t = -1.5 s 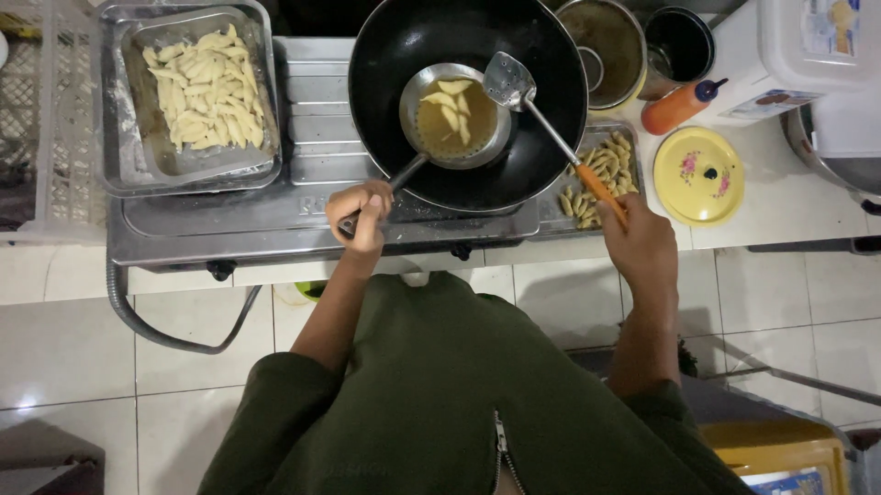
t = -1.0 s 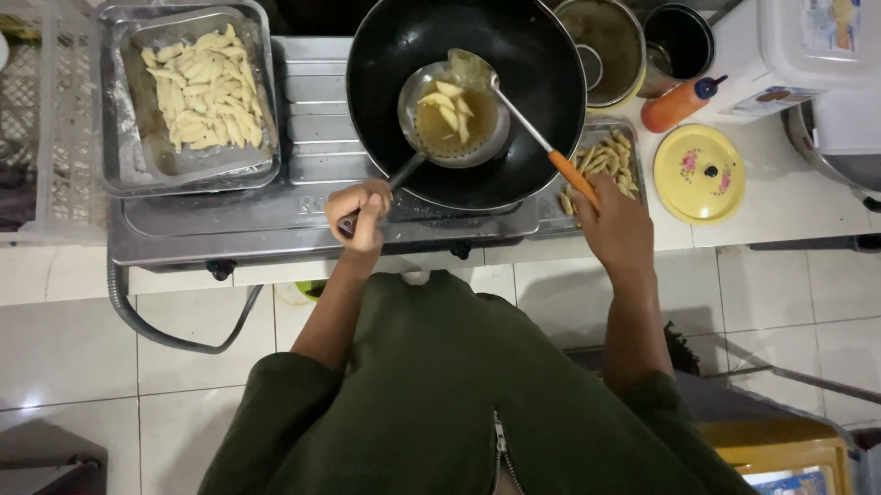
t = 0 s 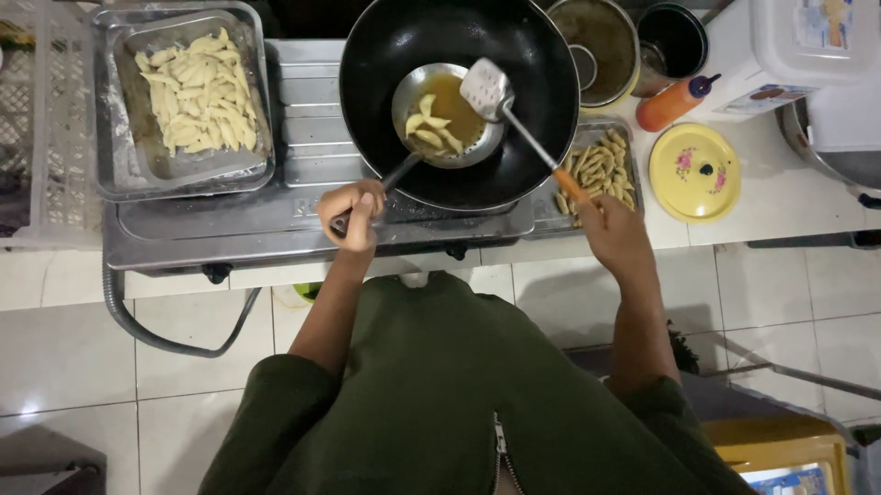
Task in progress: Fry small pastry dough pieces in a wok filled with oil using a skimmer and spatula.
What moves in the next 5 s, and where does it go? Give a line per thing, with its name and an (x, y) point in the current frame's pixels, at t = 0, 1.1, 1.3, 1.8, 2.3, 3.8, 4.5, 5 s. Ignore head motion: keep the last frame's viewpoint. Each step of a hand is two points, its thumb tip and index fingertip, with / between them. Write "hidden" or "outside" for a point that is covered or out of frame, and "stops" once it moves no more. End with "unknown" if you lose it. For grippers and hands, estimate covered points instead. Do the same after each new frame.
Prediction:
slotted spatula with orange handle: (529, 138) (502, 147) (500, 152) (521, 100) (527, 130) (508, 152) (514, 141) (501, 150)
small batch of pastry dough pieces: (431, 127) (430, 134) (449, 132) (445, 104) (448, 119) (435, 122) (425, 127) (424, 134)
right hand: (582, 204)/(585, 209) (574, 216)/(578, 223) (566, 221)/(573, 223) (579, 179)/(592, 170) (593, 197)/(605, 189) (574, 208)/(576, 222) (577, 210)/(576, 219) (571, 215)/(572, 229)

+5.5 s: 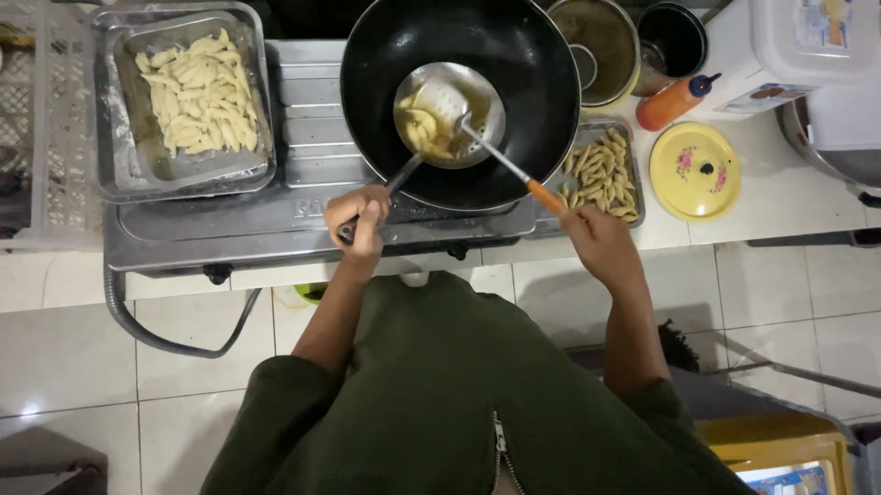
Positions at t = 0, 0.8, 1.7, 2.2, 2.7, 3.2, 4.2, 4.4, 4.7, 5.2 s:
slotted spatula with orange handle: (496, 153) (529, 135) (509, 138) (535, 102) (504, 142) (500, 153) (530, 154) (500, 155) (542, 128) (534, 127)
small batch of pastry dough pieces: (423, 128) (435, 125) (426, 127) (446, 105) (421, 125) (428, 123) (439, 119) (422, 128) (436, 122) (435, 124)
right hand: (565, 213)/(571, 231) (580, 197)/(585, 208) (574, 209)/(584, 216) (587, 185)/(600, 186) (579, 204)/(580, 212) (571, 211)/(573, 218) (592, 212)/(601, 228) (575, 212)/(578, 220) (591, 195)/(601, 207) (585, 194)/(593, 205)

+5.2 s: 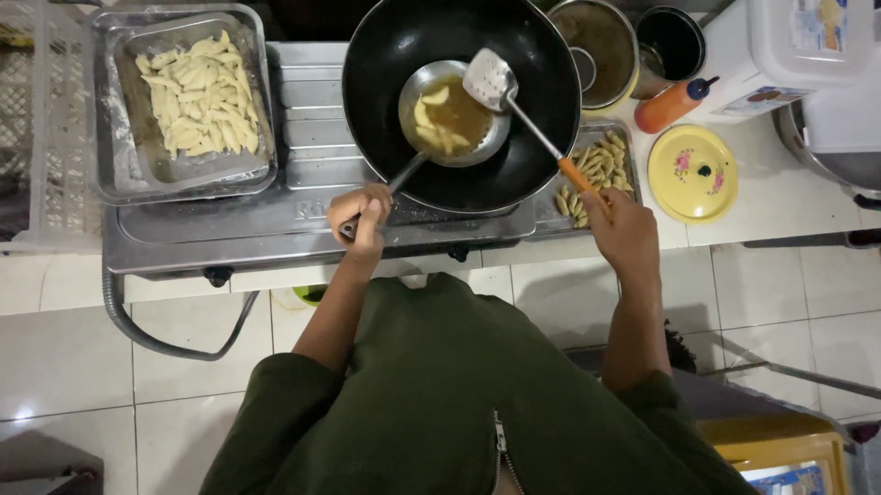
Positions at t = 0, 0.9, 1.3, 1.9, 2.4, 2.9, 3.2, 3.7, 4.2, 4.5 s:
slotted spatula with orange handle: (534, 129) (511, 141) (510, 155) (502, 147) (499, 150) (502, 157) (534, 140) (537, 128) (528, 134) (498, 156)
right hand: (585, 195)/(592, 206) (576, 203)/(578, 214) (579, 211)/(585, 218) (570, 207)/(575, 216) (567, 207)/(572, 222) (570, 216)/(576, 228) (584, 206)/(590, 213) (582, 202)/(589, 212) (578, 204)/(585, 218) (566, 213)/(565, 224)

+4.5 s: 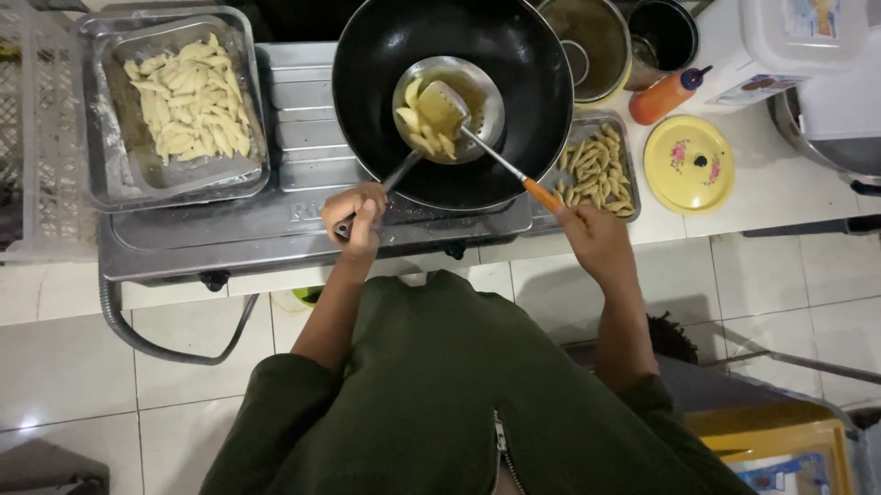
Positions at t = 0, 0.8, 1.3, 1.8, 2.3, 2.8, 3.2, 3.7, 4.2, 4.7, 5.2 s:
slotted spatula with orange handle: (494, 154) (525, 140) (521, 146) (516, 148) (510, 148) (508, 148) (524, 142) (524, 143) (523, 143) (528, 142) (530, 138)
right hand: (564, 210)/(563, 221) (575, 204)/(579, 214) (573, 205)/(577, 215) (571, 207)/(578, 217) (568, 208)/(573, 223) (566, 205)/(571, 217) (577, 203)/(581, 207) (577, 205)/(579, 214) stops

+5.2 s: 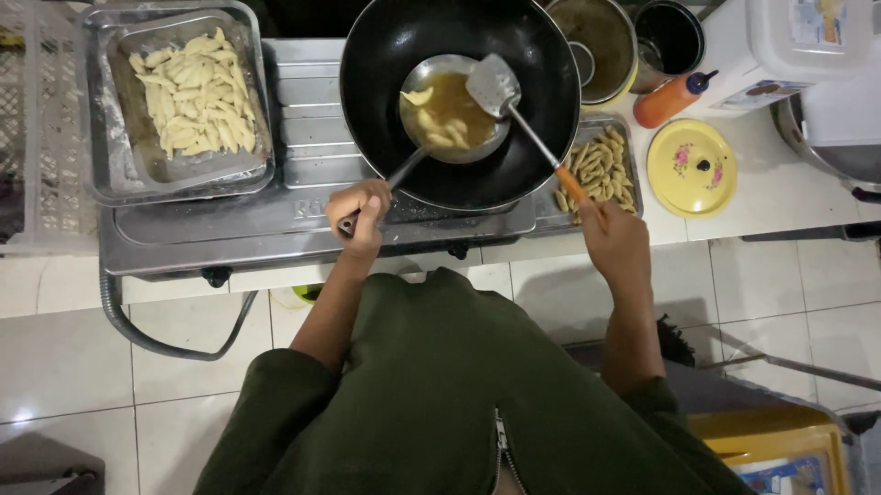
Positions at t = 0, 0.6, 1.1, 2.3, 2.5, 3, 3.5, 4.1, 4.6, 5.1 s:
round metal skimmer with dark handle: (440, 131) (443, 130) (441, 129) (438, 128) (439, 126) (444, 122) (478, 130) (473, 135) (469, 133) (477, 134)
slotted spatula with orange handle: (534, 136) (519, 146) (496, 128) (501, 150) (528, 126) (565, 124) (589, 110) (574, 112) (571, 110) (567, 114)
small batch of pastry dough pieces: (436, 122) (438, 120) (434, 120) (436, 117) (429, 118) (447, 112) (479, 115) (474, 108) (472, 96) (481, 92)
left hand: (376, 195)/(367, 220) (377, 197)/(368, 220) (376, 196)/(364, 218) (373, 195)/(364, 218) (374, 193)/(367, 216) (399, 191)/(388, 195) (424, 217)/(435, 228) (456, 224)/(459, 238) (460, 232)/(454, 251) (462, 229)/(472, 243)
right hand: (583, 202)/(587, 217) (572, 208)/(580, 226) (556, 199)/(563, 214) (566, 207)/(573, 222) (584, 201)/(584, 210) (619, 201)/(623, 211) (642, 198)/(640, 205) (630, 196)/(627, 205) stops

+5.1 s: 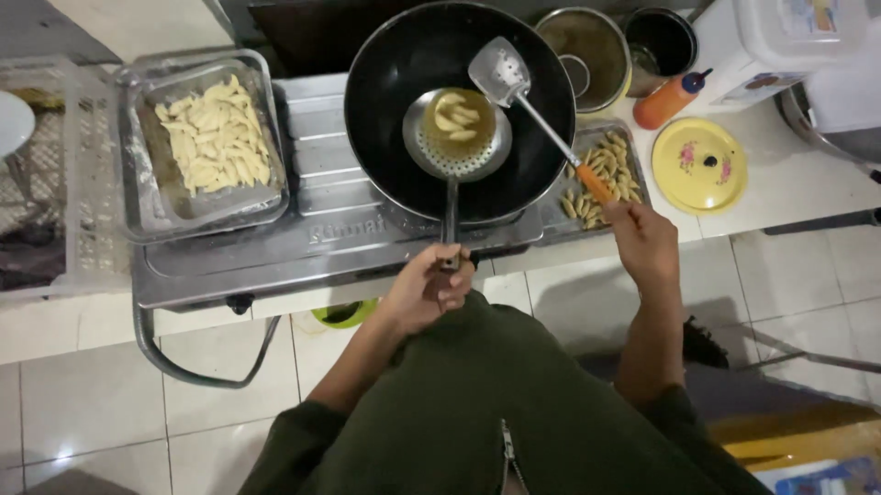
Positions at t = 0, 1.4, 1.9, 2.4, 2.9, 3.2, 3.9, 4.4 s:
left hand: (450, 248)/(461, 260) (449, 245)/(455, 259) (448, 237)/(456, 250) (439, 251)/(450, 266) (452, 244)/(462, 259) (438, 243)/(446, 256) (443, 249)/(450, 261) (427, 237)/(438, 268)

